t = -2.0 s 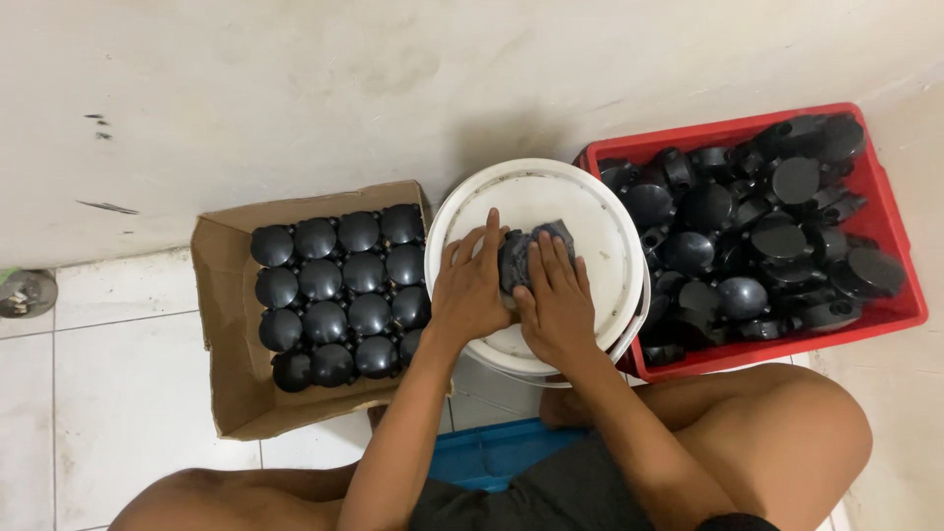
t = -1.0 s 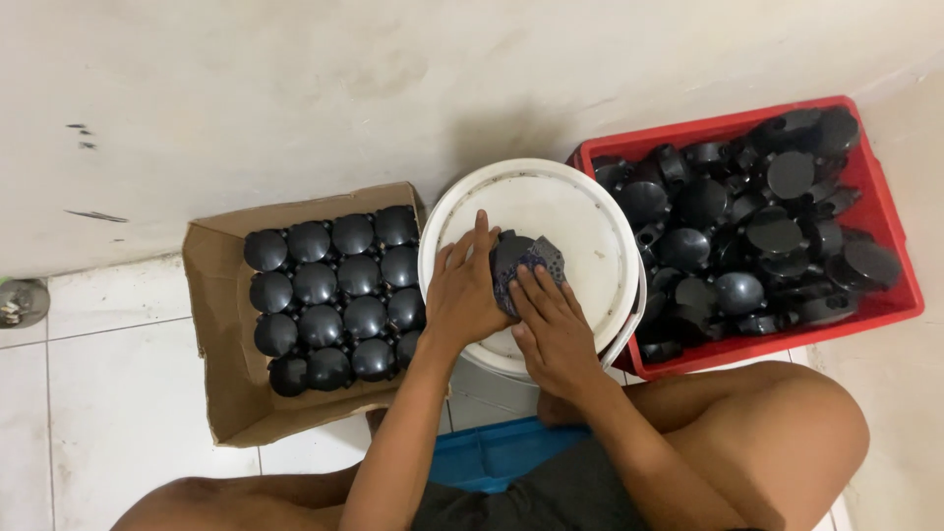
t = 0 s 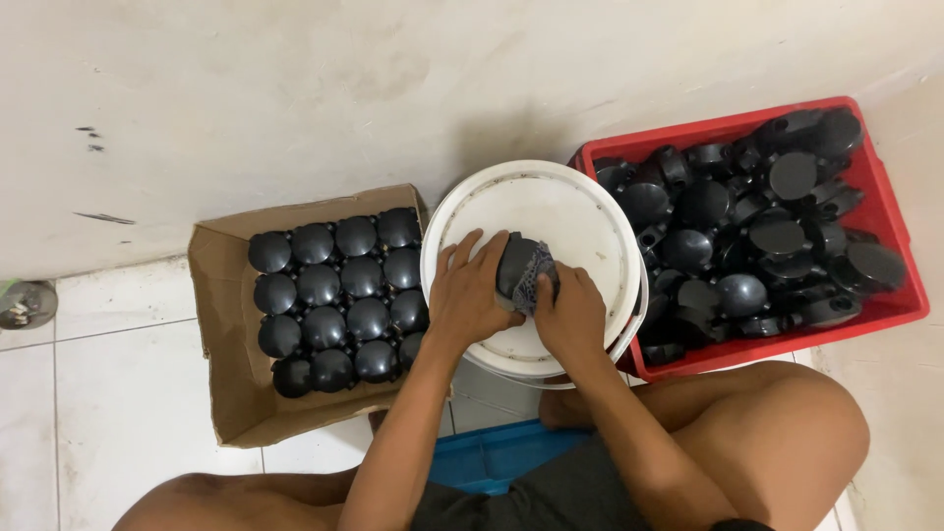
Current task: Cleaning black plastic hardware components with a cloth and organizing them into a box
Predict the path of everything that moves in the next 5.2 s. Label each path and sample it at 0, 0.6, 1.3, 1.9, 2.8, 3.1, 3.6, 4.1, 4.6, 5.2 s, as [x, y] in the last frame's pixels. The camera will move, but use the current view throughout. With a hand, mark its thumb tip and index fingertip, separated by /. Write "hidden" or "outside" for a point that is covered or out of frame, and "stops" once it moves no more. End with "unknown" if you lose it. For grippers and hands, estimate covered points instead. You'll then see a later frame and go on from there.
dark gray-blue cloth: [535, 276] [521, 257] [528, 306] [530, 250] [543, 306] [561, 315] [572, 256] [550, 292] [512, 281] [516, 264]
round black plastic component: [515, 265] [507, 267] [516, 262] [505, 266] [521, 269] [531, 275] [512, 263] [511, 269] [496, 274] [491, 273]
left hand: [524, 318]/[506, 234] [523, 309]/[501, 231] [509, 299]/[498, 221] [510, 294]/[509, 235] [527, 315]/[506, 228] [529, 328]/[524, 242] [504, 282]/[504, 235] [504, 283]/[516, 248] [491, 280]/[512, 245] [486, 283]/[501, 245]
right hand: [542, 275]/[552, 266] [528, 253]/[537, 247] [532, 293]/[540, 308] [546, 258]/[538, 223] [558, 227]/[515, 261] [555, 223]/[539, 275] [565, 261]/[562, 263] [536, 285]/[539, 304] [492, 318]/[504, 267] [494, 305]/[510, 250]

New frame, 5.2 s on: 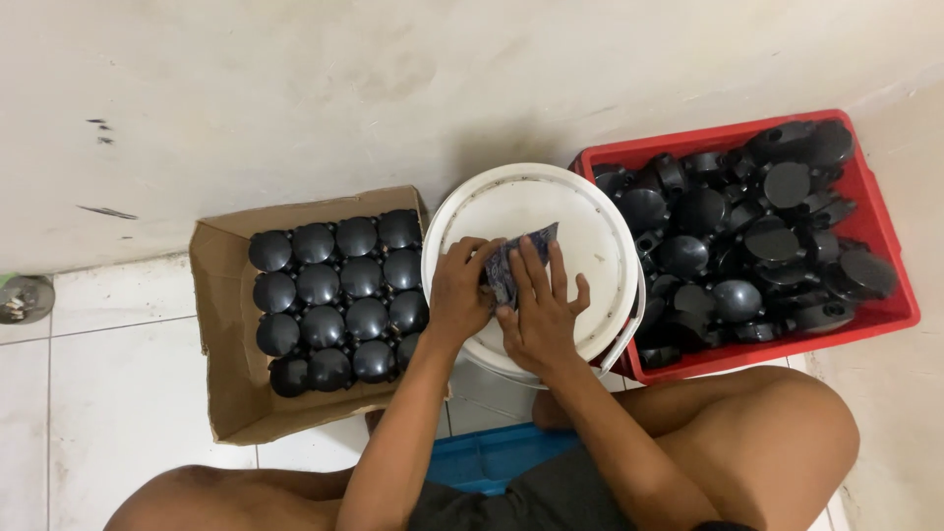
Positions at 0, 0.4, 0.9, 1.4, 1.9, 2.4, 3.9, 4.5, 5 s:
dark gray-blue cloth: [518, 263] [533, 249] [549, 267] [563, 258] [532, 247] [544, 246] [516, 239] [513, 234] [578, 252]
round black plastic component: [493, 273] [507, 268] [513, 265] [514, 265] [505, 263] [512, 256] [503, 264] [499, 259] [516, 251]
left hand: [487, 282]/[502, 245] [511, 282]/[511, 246] [512, 279]/[512, 244] [511, 280]/[508, 246] [510, 274]/[507, 244] [510, 272]/[507, 237] [503, 276]/[501, 248] [498, 274]/[500, 236] [501, 267]/[500, 234]
right hand: [496, 303]/[512, 250] [534, 273]/[551, 227] [544, 268]/[543, 247] [544, 261]/[556, 268] [511, 282]/[532, 245] [527, 276]/[535, 243] [501, 285]/[505, 246] [502, 279]/[507, 238] [614, 246]/[586, 228]

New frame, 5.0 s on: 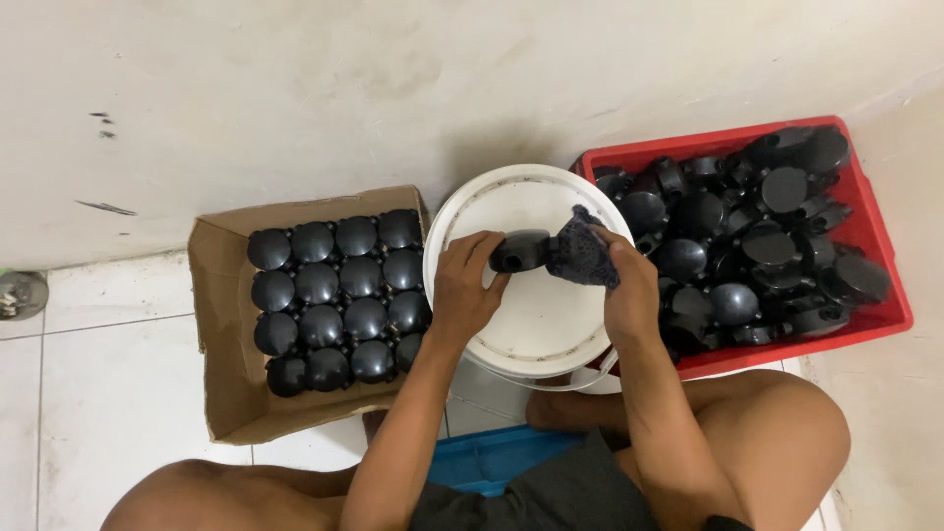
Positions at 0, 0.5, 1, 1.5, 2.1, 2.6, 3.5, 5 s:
dark gray-blue cloth: [581, 252] [564, 265] [520, 258] [538, 272] [561, 266] [534, 251] [524, 254] [536, 243]
round black plastic component: [519, 251] [520, 250] [495, 264] [516, 253] [518, 263] [516, 254] stops
left hand: [504, 267]/[503, 234] [508, 267]/[502, 236] [506, 270]/[498, 254] [511, 269]/[520, 241] [518, 281]/[515, 243] [525, 288]/[508, 222] [520, 281]/[501, 231] [518, 291]/[505, 233]
right hand: [617, 246]/[589, 229] [578, 263]/[583, 262] [533, 290]/[532, 278] [524, 295]/[537, 279] [537, 263]/[550, 270] [541, 277]/[534, 259] [510, 310]/[519, 260] [505, 286]/[517, 239]

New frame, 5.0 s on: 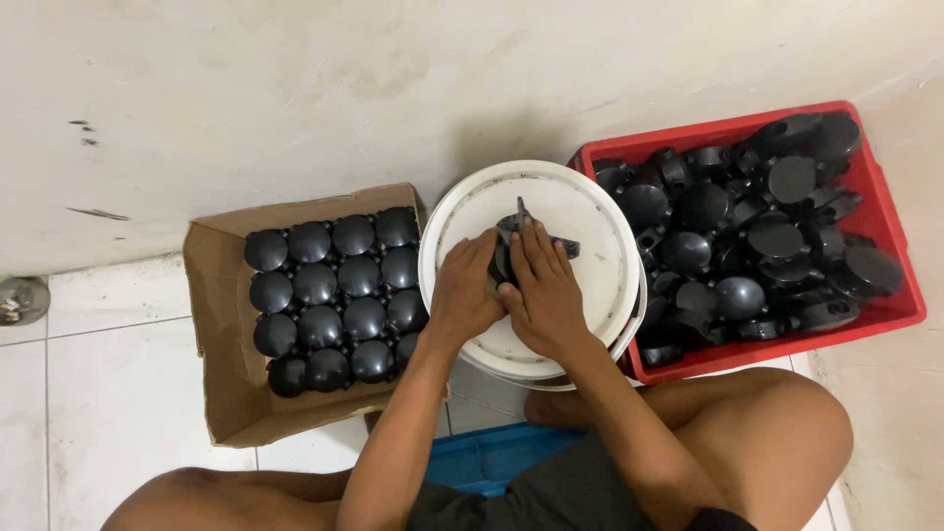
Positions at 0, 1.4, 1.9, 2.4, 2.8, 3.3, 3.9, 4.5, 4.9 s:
right hand: [500, 284]/[512, 236] [509, 306]/[521, 294] [493, 312]/[498, 255] [488, 299]/[493, 244] [504, 291]/[520, 239] [509, 298]/[522, 248] [511, 298]/[523, 249] [511, 302]/[525, 251] [499, 315]/[505, 262]

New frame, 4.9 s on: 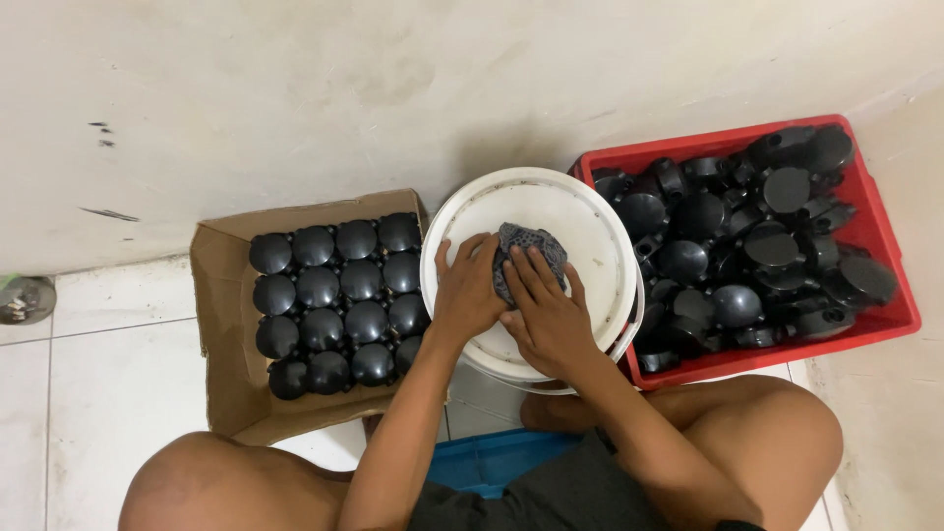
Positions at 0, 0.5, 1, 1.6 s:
right hand: [498, 316]/[505, 264] [492, 306]/[500, 255] [493, 297]/[502, 248] [501, 291]/[509, 243]

